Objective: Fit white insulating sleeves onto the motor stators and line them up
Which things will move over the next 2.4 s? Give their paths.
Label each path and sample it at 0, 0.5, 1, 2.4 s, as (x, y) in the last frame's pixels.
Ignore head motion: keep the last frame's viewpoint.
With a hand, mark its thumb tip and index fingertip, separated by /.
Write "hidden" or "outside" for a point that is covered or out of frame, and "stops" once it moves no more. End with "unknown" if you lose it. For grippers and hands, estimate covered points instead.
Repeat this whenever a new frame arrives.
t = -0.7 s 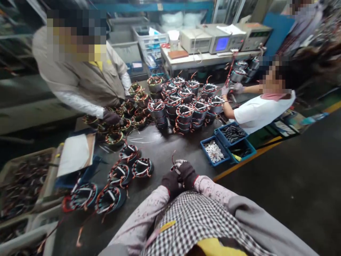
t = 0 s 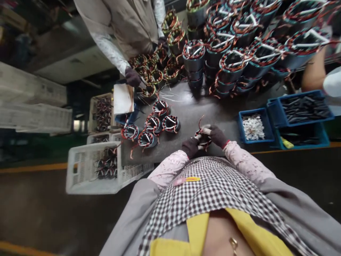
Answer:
left hand: (204, 147)/(204, 138) (193, 143)/(191, 136) unknown
right hand: (198, 128)/(198, 132) (202, 136)/(201, 135) (202, 134)/(202, 133) (209, 148)/(208, 146)

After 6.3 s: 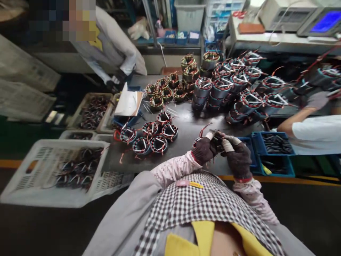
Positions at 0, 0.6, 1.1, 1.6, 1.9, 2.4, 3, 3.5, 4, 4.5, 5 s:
motor stator with red leads: (205, 146) (208, 148) (211, 150) (210, 150) (212, 150) (210, 149) stops
black insulating sleeves: (220, 137) (228, 149) (236, 155) (228, 156) (225, 155) (222, 155) (226, 153) (218, 154) (218, 155) (213, 153) (215, 152)
right hand: (222, 139)/(221, 138) (231, 146)/(234, 145) (238, 153)/(239, 153) (230, 156)/(229, 154) (227, 156)/(226, 154) (223, 153)/(221, 153) (229, 154)/(228, 151) (220, 156)/(217, 157) (220, 156)/(218, 157) (215, 156)/(214, 155) (216, 154)/(216, 155)

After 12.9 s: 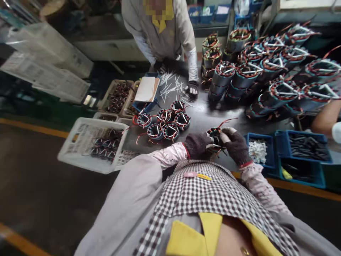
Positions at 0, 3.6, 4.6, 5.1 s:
motor stator with red leads: (215, 140) (169, 131) (174, 134) (174, 134)
left hand: (211, 146)/(209, 145) (177, 136)/(178, 133) (207, 145)/(211, 141) (206, 147)/(204, 146)

